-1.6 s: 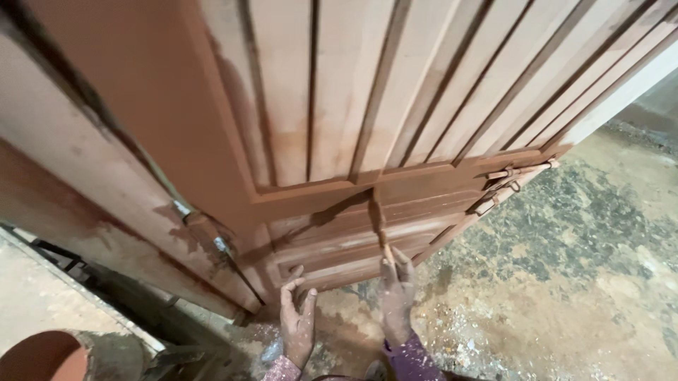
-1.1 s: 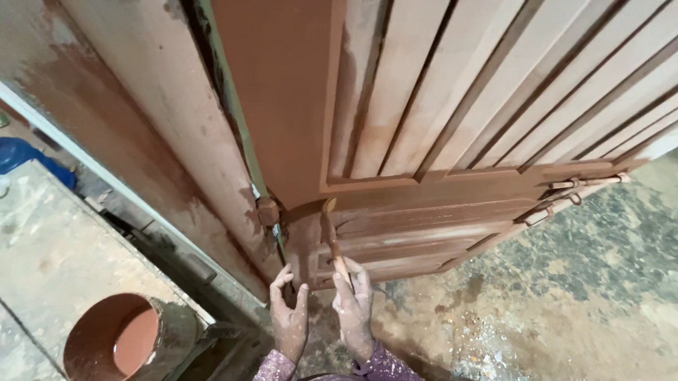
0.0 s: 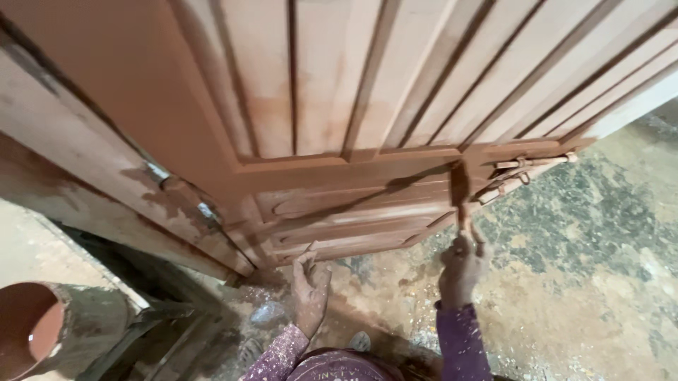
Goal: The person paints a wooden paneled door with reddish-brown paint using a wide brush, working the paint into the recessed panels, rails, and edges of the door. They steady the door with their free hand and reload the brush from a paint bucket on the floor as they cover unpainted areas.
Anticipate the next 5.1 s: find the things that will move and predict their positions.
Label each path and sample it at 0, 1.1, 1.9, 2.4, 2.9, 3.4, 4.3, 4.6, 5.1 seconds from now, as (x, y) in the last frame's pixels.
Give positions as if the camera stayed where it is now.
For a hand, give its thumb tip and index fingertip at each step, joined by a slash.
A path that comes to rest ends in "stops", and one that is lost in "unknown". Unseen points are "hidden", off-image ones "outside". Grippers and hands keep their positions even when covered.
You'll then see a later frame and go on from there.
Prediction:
wide wooden-handled paintbrush: (461, 201) (390, 209) (406, 203) (269, 225) (361, 212) (464, 201) (273, 222) (327, 210) (445, 202)
left hand: (329, 269)/(316, 253) (318, 262)/(311, 245) (318, 273)/(312, 256) (263, 274)/(256, 259) (312, 276)/(309, 264) (345, 272)/(342, 256) (256, 259)/(240, 239) (283, 262)/(269, 241) (325, 261)/(313, 240)
right hand: (458, 239)/(468, 229) (400, 245)/(403, 233) (406, 240)/(411, 229) (280, 266)/(287, 248) (372, 250)/(376, 238) (461, 234)/(467, 226) (294, 261)/(299, 245) (339, 250)/(345, 236) (446, 238)/(451, 228)

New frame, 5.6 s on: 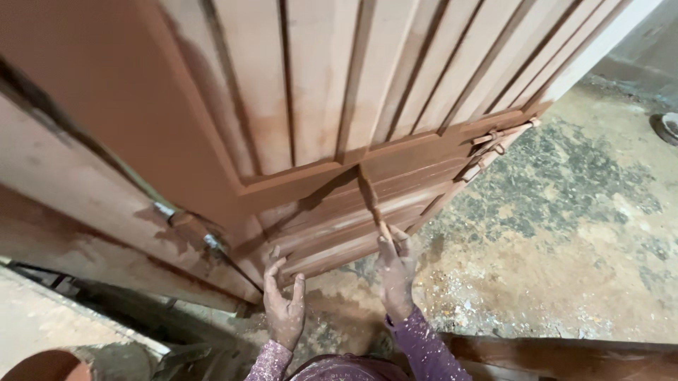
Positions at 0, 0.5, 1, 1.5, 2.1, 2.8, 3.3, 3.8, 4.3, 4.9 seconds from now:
wide wooden-handled paintbrush: (372, 203) (294, 231) (349, 211) (442, 186) (306, 228) (359, 224) (303, 251) (309, 264) (311, 273) (325, 271)
left hand: (300, 276)/(284, 259) (263, 291)/(243, 276) (317, 281)/(300, 264) (341, 275)/(324, 260) (270, 293)/(254, 278) (278, 308)/(267, 294) (319, 294)/(318, 287) (327, 280)/(322, 280) (332, 296)/(323, 291) (143, 141)/(129, 76)
right hand: (385, 239)/(386, 229) (311, 272)/(314, 257) (370, 249)/(371, 234) (447, 217)/(451, 208) (318, 265)/(323, 252) (358, 264)/(368, 252) (320, 298)/(321, 280) (327, 280)/(330, 264) (312, 292)/(317, 278) (325, 267)/(335, 252)

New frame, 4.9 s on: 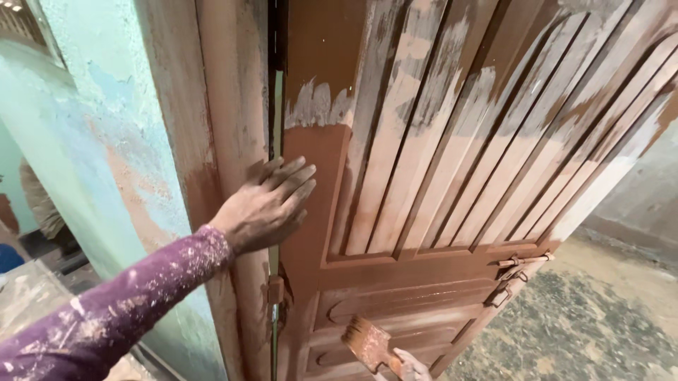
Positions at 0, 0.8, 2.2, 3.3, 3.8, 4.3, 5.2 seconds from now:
wide wooden-handled paintbrush: (379, 352) (422, 347) (370, 186) (401, 170) (399, 167) (363, 177) (381, 173)
left hand: (303, 218)/(311, 185) (304, 199)/(329, 190) (317, 220)/(321, 162) (318, 215)/(316, 158) stops
right hand: (380, 348)/(389, 336) (438, 365)/(425, 345) (366, 203)/(361, 182) (400, 184)/(403, 163) (394, 169)/(405, 151) (361, 179)/(359, 166) (369, 168)/(367, 155)

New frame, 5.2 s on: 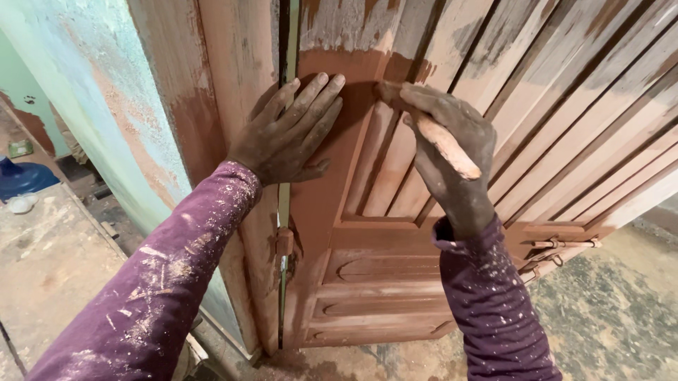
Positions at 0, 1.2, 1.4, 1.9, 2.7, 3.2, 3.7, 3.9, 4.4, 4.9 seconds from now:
wide wooden-handled paintbrush: (422, 122) (442, 123) (445, 119) (387, 143) (429, 131) (415, 162) (437, 135) (415, 164) (406, 171) (386, 202)
right hand: (406, 114)/(406, 95) (426, 127)/(461, 109) (433, 121)/(472, 95) (378, 137)/(393, 119) (419, 136)/(451, 114) (403, 162)/(418, 136) (418, 133)/(442, 105) (399, 160)/(420, 135) (387, 170)/(397, 147) (374, 204)/(387, 184)

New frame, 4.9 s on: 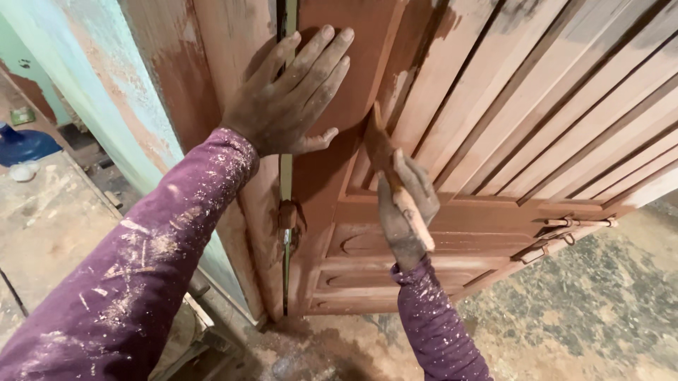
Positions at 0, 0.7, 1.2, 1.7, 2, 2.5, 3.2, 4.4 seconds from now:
wide wooden-handled paintbrush: (394, 175) (389, 188) (371, 227) (421, 126) (373, 207) (393, 188) (367, 218) (363, 227)
left hand: (336, 135)/(340, 57) (332, 158)/(350, 81) (335, 144)/(345, 74) (334, 140)/(342, 67) (334, 137)/(342, 66) (332, 137)/(342, 64) (334, 135)/(339, 66) (337, 135)/(342, 63)
right hand: (381, 176)/(396, 155) (380, 189)/(395, 170) (358, 218)/(358, 208) (404, 129)/(420, 112) (365, 206)/(375, 189) (385, 180)/(395, 162) (359, 220)/(367, 204) (358, 225)/(364, 210)

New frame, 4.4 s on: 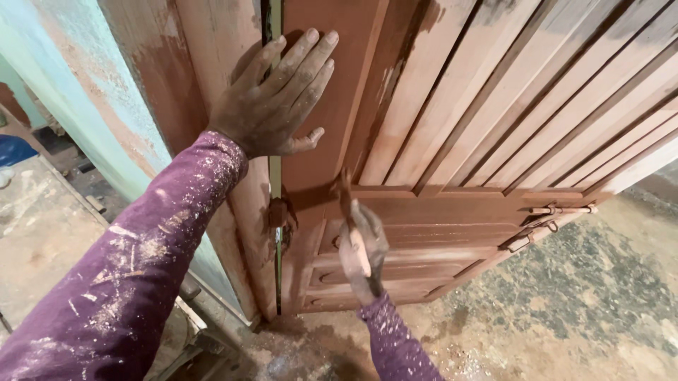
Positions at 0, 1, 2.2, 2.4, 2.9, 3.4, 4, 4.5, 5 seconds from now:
wide wooden-handled paintbrush: (353, 222) (366, 194) (387, 156) (418, 93) (366, 176) (377, 173) (420, 119) (398, 151) (471, 29)
left hand: (325, 132)/(327, 59) (323, 129)/(321, 55) (326, 121)/(317, 51) (324, 122)/(315, 51) (326, 123)/(316, 53) (323, 124)/(311, 57) (326, 125)/(317, 55) (329, 121)/(319, 54) (329, 123)/(323, 52)
right hand: (348, 221)/(354, 205) (358, 189)/(367, 173) (422, 183)/(409, 136) (402, 113)/(418, 70) (394, 181)/(384, 161) (370, 169)/(378, 154) (417, 118)/(428, 92) (389, 115)/(405, 86) (444, 6)/outside

